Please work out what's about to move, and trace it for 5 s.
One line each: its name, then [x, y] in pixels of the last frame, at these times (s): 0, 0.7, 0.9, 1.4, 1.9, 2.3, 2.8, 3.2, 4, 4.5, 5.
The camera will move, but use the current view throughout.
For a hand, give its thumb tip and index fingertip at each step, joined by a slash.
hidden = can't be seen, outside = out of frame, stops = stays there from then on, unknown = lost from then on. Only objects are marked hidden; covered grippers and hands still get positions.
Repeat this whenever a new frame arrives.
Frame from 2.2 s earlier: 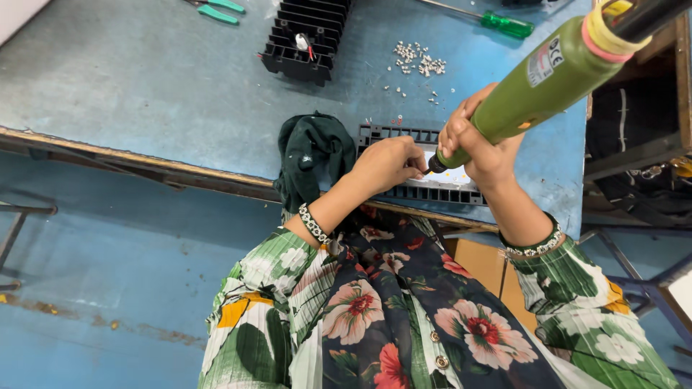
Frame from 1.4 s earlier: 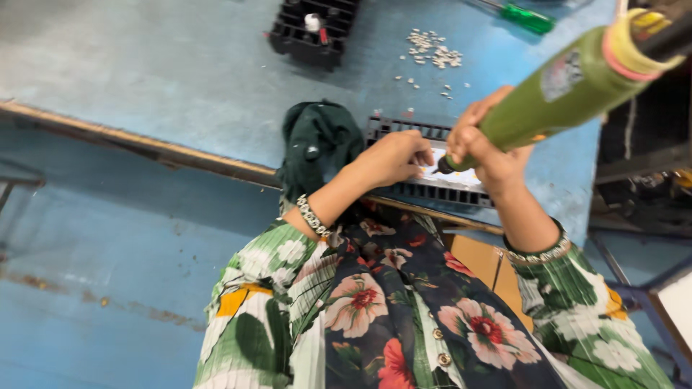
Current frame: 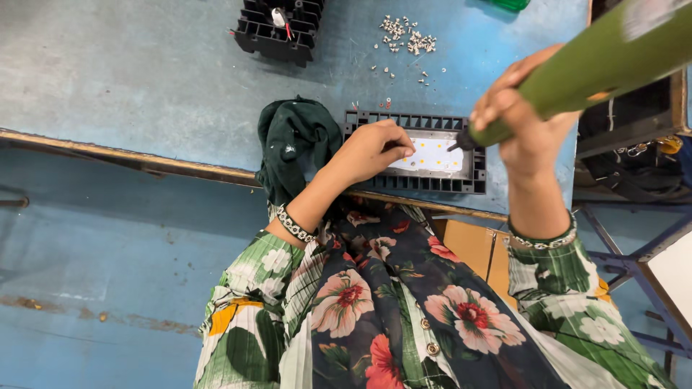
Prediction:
green electric screwdriver: [584, 70] [655, 90] [515, 17] stops
dark green cloth: [297, 143] [301, 144] [293, 158] [279, 123] [264, 138] [366, 129] [384, 130] [366, 143] [301, 114] [288, 123] [310, 156]
left hand: [409, 152]/[408, 148] [289, 168]/[260, 155] [270, 149]/[269, 151] [204, 125]/[258, 114] [221, 126]/[207, 109] [417, 149]/[441, 132] [430, 162]/[443, 161] [406, 119]/[420, 121] [280, 122]/[291, 101] [289, 129]/[271, 114] [295, 172]/[307, 154]
right hand: [502, 94]/[519, 84] [567, 128]/[589, 113] [525, 144]/[527, 130] [503, 147]/[502, 139] [502, 149]/[504, 141] [505, 154]/[510, 141] [498, 159]/[508, 146] [498, 157]/[508, 145] [493, 154]/[503, 142] [493, 155]/[501, 143] [499, 158]/[506, 153]

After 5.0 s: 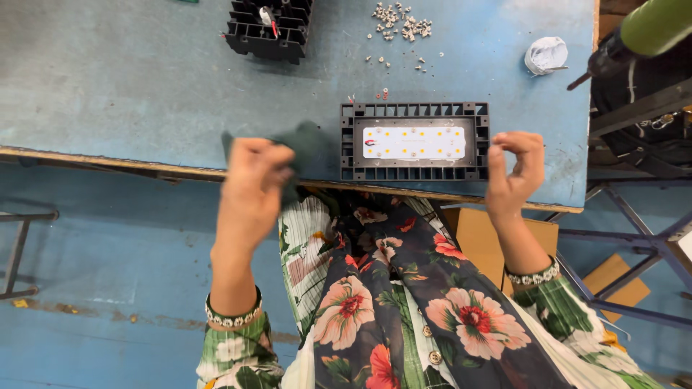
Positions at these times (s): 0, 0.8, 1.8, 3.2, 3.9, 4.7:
dark green cloth: [290, 157] [409, 182] [524, 173] [455, 166] [433, 163] [423, 161]
black housing with white LED board: [414, 142] [414, 142] [412, 142] [402, 135] stops
left hand: [280, 173]/[289, 155] [433, 220]/[446, 187] [386, 142]/[385, 123] [357, 120]/[346, 96] stops
right hand: [492, 140]/[499, 133] [448, 200]/[447, 164] [520, 144]/[504, 129] [434, 131]/[425, 114] [413, 155]/[395, 135] [409, 158]/[388, 135]

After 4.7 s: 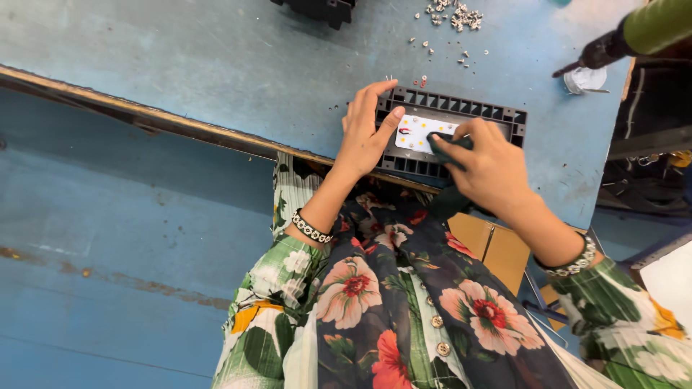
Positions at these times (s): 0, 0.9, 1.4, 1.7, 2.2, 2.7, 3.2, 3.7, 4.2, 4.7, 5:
dark green cloth: [454, 168] [460, 178] [441, 164] [459, 180] [312, 153] [430, 135] [350, 146] [425, 116] [438, 129] [399, 116] [455, 128]
black housing with white LED board: [448, 136] [444, 134] [446, 136] [451, 143] [451, 132] [451, 132] [451, 132] [451, 132] [471, 150] stops
left hand: [397, 109]/[389, 80] [397, 109]/[390, 81] [399, 109]/[392, 82] [391, 116]/[385, 87] [256, 218]/[225, 169] [307, 148]/[331, 124] [354, 152]/[357, 119] [425, 148]/[467, 126] [413, 143]/[462, 133] [395, 142]/[427, 137] [455, 161]/[487, 151]
right hand: [439, 161]/[426, 134] [447, 162]/[439, 140] [436, 145]/[430, 118] [446, 154]/[442, 136] [328, 108]/[292, 95] [585, 100]/[558, 83] [379, 224]/[330, 166] [532, 175]/[524, 166] [510, 169]/[523, 152] [509, 169]/[516, 154] [513, 170]/[518, 154]

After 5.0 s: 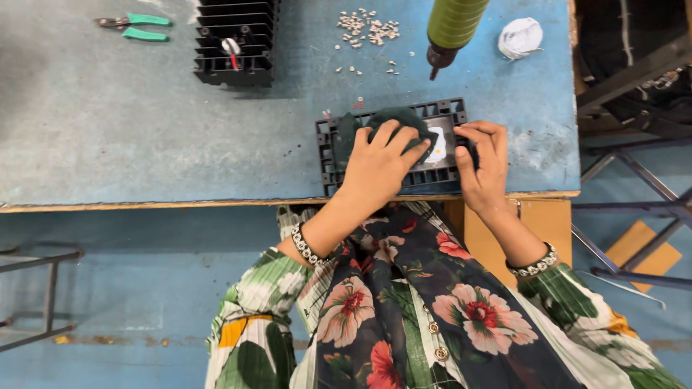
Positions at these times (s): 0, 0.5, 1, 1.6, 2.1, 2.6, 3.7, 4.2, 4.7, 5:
dark green cloth: [387, 130] [348, 132] [348, 129] [387, 115] [358, 125] [306, 130] [289, 146] [299, 129] [294, 158] [273, 160]
black housing with white LED board: [394, 149] [396, 147] [398, 146] [383, 152] [363, 156] [382, 145] stops
left hand: [398, 159]/[424, 140] [371, 162]/[387, 149] [366, 157]/[388, 148] [429, 150]/[424, 144] [414, 151]/[410, 140] [349, 155]/[356, 145] [302, 168]/[327, 155] [334, 153]/[341, 154] [279, 163]/[299, 144] [277, 173]/[292, 154]
right hand: [457, 148]/[459, 131] [454, 146]/[455, 132] [458, 145]/[460, 131] [452, 146]/[459, 122] [438, 148]/[447, 127] [455, 141]/[467, 117] [450, 141]/[461, 117] stops

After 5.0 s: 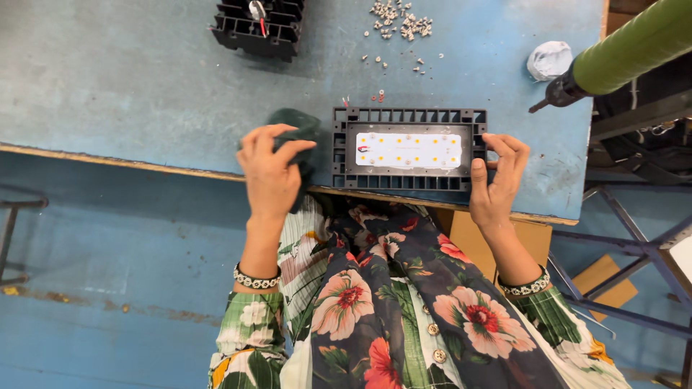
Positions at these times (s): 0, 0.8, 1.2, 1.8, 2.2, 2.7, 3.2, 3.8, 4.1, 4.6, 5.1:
dark green cloth: [290, 146] [248, 138] stops
black housing with white LED board: [409, 150] [402, 167] stops
left hand: [293, 160]/[312, 143] [292, 144]/[285, 130] [295, 144]/[287, 133] [290, 144]/[285, 134] [292, 145]/[285, 144] [285, 152]/[282, 147] [282, 150]/[280, 145] [288, 149]/[285, 141] stops
right hand: [475, 160]/[487, 138] [473, 165]/[480, 144] [489, 149]/[491, 138] [488, 152]/[490, 142] [488, 159]/[491, 148] [468, 174]/[471, 155] [465, 175]/[476, 152] [478, 171]/[480, 144] [483, 174]/[472, 154] stops

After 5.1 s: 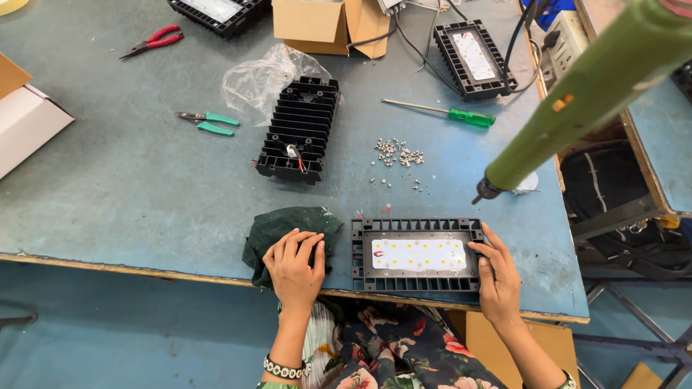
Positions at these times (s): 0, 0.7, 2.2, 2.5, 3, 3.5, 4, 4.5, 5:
right hand: [484, 258]/[472, 245] [483, 256]/[473, 244] [481, 256]/[472, 244] [481, 256]/[471, 244] [480, 256]/[471, 244] [483, 258]/[473, 245] [488, 253]/[481, 237] [485, 251]/[506, 227] [481, 257]/[488, 238]

